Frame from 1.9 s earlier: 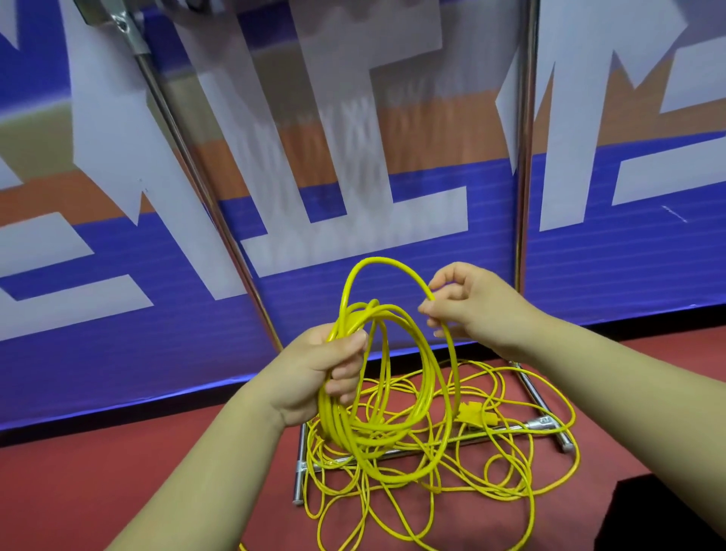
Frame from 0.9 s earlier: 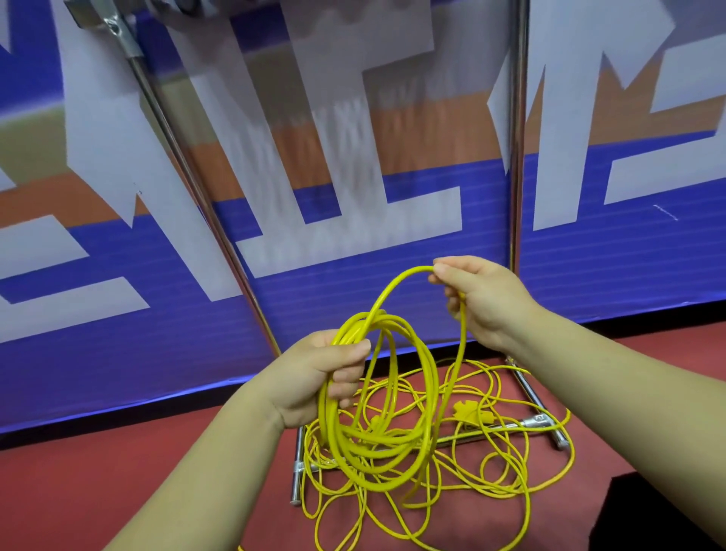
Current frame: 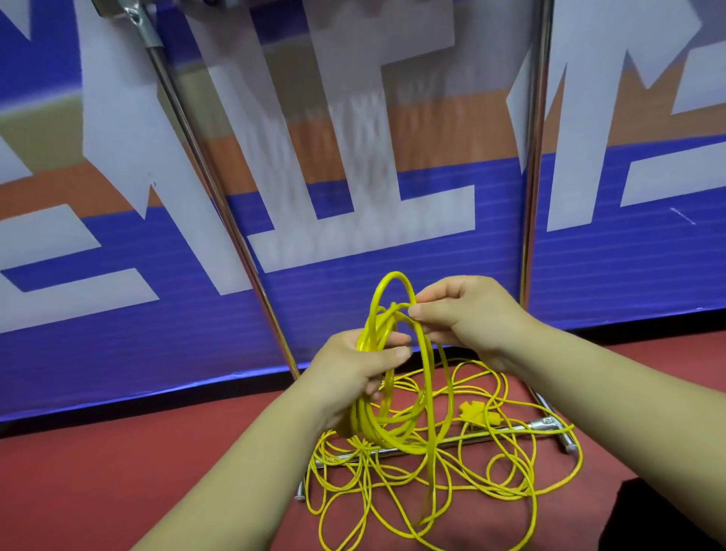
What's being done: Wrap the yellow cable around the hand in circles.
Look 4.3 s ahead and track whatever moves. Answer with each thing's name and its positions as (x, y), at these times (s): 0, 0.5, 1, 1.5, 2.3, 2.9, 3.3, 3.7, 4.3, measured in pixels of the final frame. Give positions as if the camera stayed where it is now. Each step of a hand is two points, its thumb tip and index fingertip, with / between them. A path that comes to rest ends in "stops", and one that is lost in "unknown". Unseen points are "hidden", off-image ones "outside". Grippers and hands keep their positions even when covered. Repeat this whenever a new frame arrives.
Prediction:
yellow cable: (391, 429) (426, 428) (364, 361) (331, 356) (342, 374) (310, 359) (330, 383) (396, 431) (351, 378)
left hand: (409, 350)/(409, 343) (439, 356)/(433, 357) (349, 283)/(348, 282) (290, 282)/(292, 281) (281, 270)/(292, 290) (230, 287)/(242, 303) (306, 311)/(313, 317) (393, 339)/(405, 344) (328, 290)/(339, 295)
right hand: (407, 311)/(414, 305) (415, 298)/(423, 296) (402, 381)/(409, 356) (383, 398)/(387, 381) (434, 353)/(429, 352) (433, 415)/(427, 393) (418, 384)/(408, 368) (422, 337)/(428, 322) (449, 336)/(450, 322)

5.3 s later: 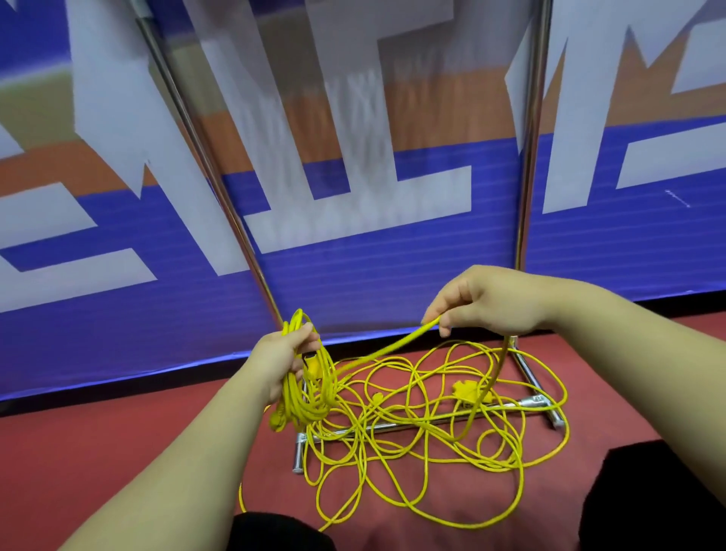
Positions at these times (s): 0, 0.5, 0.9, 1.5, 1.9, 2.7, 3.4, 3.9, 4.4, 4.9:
yellow cable: (312, 400) (374, 396) (388, 399) (391, 395) (355, 362) (393, 398) (408, 384) (344, 342) (297, 339) (283, 366)
left hand: (310, 325)/(318, 339) (358, 308)/(364, 322) (363, 284)/(385, 304) (376, 283)/(371, 299) (320, 261)/(325, 278) (409, 320)/(410, 312) (421, 315)/(422, 316) (331, 263)/(328, 256) (260, 264)/(260, 263) (278, 295)/(273, 291)
right hand: (442, 322)/(432, 332) (426, 277)/(408, 273) (435, 256)/(421, 246) (433, 262)/(434, 258) (433, 295)/(429, 284) (425, 262)/(422, 243) (432, 256)/(432, 241) (392, 361)/(402, 341) (374, 379)/(379, 365) (379, 341)/(368, 329)

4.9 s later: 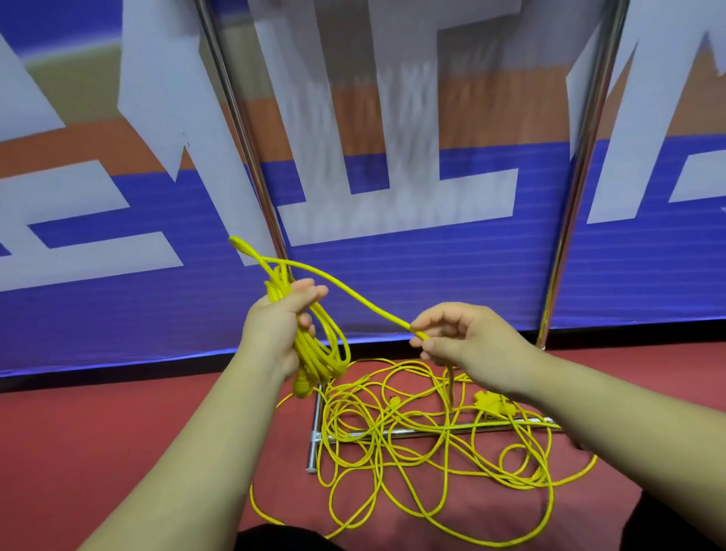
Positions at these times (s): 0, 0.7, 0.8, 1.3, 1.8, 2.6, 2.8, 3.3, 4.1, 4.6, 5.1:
yellow cable: (323, 364) (362, 391) (355, 386) (361, 367) (369, 350) (446, 392) (456, 401) (459, 434) (422, 402) (439, 402) (470, 409)
left hand: (320, 289)/(314, 285) (355, 271)/(364, 300) (354, 271)/(359, 300) (335, 267)/(341, 284) (361, 286)/(357, 269) (447, 322)/(448, 312) (462, 320)/(465, 313) (465, 336)/(450, 340) (436, 330)/(430, 332) (450, 332)/(453, 322) (486, 345)/(483, 332)
right hand: (425, 345)/(416, 332) (507, 303)/(495, 293) (507, 314)/(492, 307) (486, 377)/(461, 377) (456, 371)/(420, 360) (467, 318)/(471, 298) (471, 314)/(495, 291) (480, 332)/(499, 310) (484, 284)/(491, 275) (484, 290)/(487, 284) (481, 283)/(480, 264)

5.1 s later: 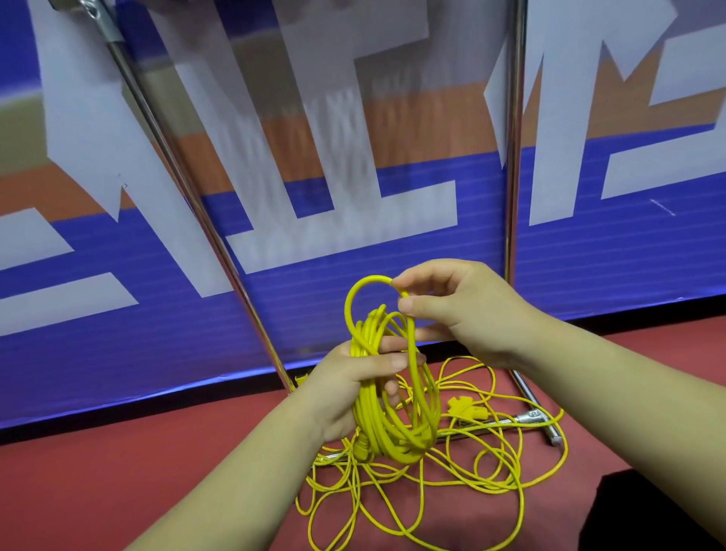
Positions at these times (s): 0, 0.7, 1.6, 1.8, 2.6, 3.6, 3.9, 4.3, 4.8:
yellow cable: (395, 432) (385, 429) (273, 363) (265, 362) (368, 433) (314, 405) (285, 426) (296, 415) (312, 406)
left hand: (409, 365)/(415, 349) (404, 363)/(405, 349) (222, 285)/(223, 292) (192, 288)/(210, 290) (397, 366)/(394, 355) (329, 323)/(324, 332) (293, 321)/(304, 346) (291, 318)/(299, 327) (311, 319)/(305, 336)
right hand: (397, 305)/(391, 287) (403, 300)/(402, 284) (356, 398)/(360, 374) (364, 410)/(357, 397) (388, 303)/(387, 284) (390, 326)/(393, 312) (414, 329)/(406, 319) (401, 371)/(387, 370) (384, 395)/(349, 369)

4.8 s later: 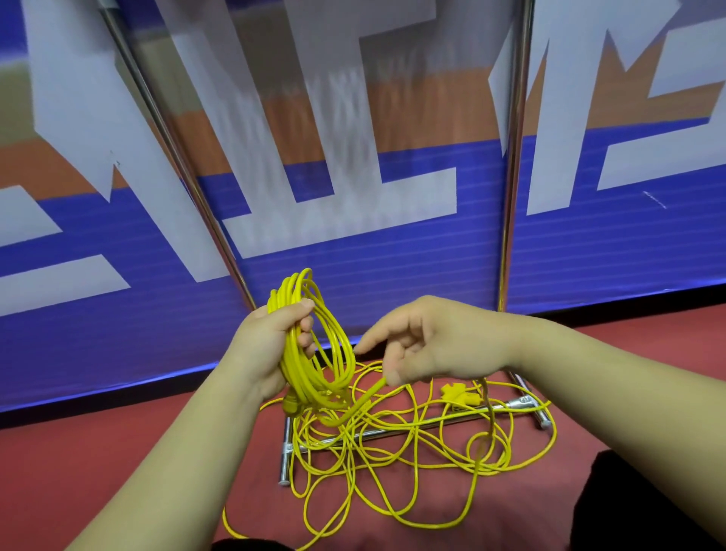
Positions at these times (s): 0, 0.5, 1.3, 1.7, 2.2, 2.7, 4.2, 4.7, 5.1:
yellow cable: (318, 386) (353, 408) (396, 439) (362, 403) (331, 389) (334, 400) (311, 353) (297, 349) (311, 388)
left hand: (315, 302)/(310, 318) (359, 306)/(371, 326) (409, 343)/(391, 355) (345, 303)/(334, 309) (296, 294)/(288, 295) (353, 331)/(347, 319) (285, 272)/(295, 275) (265, 278)/(276, 279) (303, 301)/(301, 305)
right hand: (391, 375)/(356, 350) (386, 329)/(388, 315) (402, 306)/(413, 291) (416, 299)/(429, 294) (395, 319)/(405, 314) (394, 288)/(406, 279) (367, 395)/(370, 383) (348, 398)/(352, 379) (392, 317)/(399, 308)

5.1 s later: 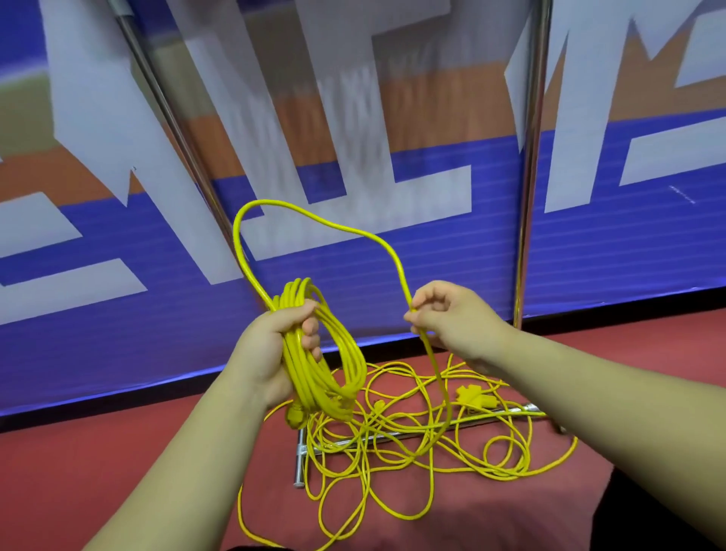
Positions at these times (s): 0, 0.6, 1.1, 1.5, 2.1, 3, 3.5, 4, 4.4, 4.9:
yellow cable: (327, 392) (327, 377) (310, 365) (320, 356) (392, 405) (429, 446) (364, 395) (317, 378) (360, 420) (415, 430)
left hand: (317, 304)/(316, 309) (286, 272)/(295, 274) (260, 272)/(266, 273) (309, 295)/(306, 297) (406, 343)/(409, 340) (445, 363)/(436, 370) (344, 306)/(327, 306) (307, 302)/(291, 316) (387, 361)/(383, 345) (435, 358)/(433, 366)
right hand: (408, 319)/(415, 310) (447, 345)/(444, 338) (433, 389)/(425, 389) (410, 398)/(386, 390) (410, 365)/(426, 333) (452, 336)/(475, 314) (455, 347)/(467, 324) (420, 366)/(423, 350) (404, 298)/(413, 285) (435, 265)/(443, 247)

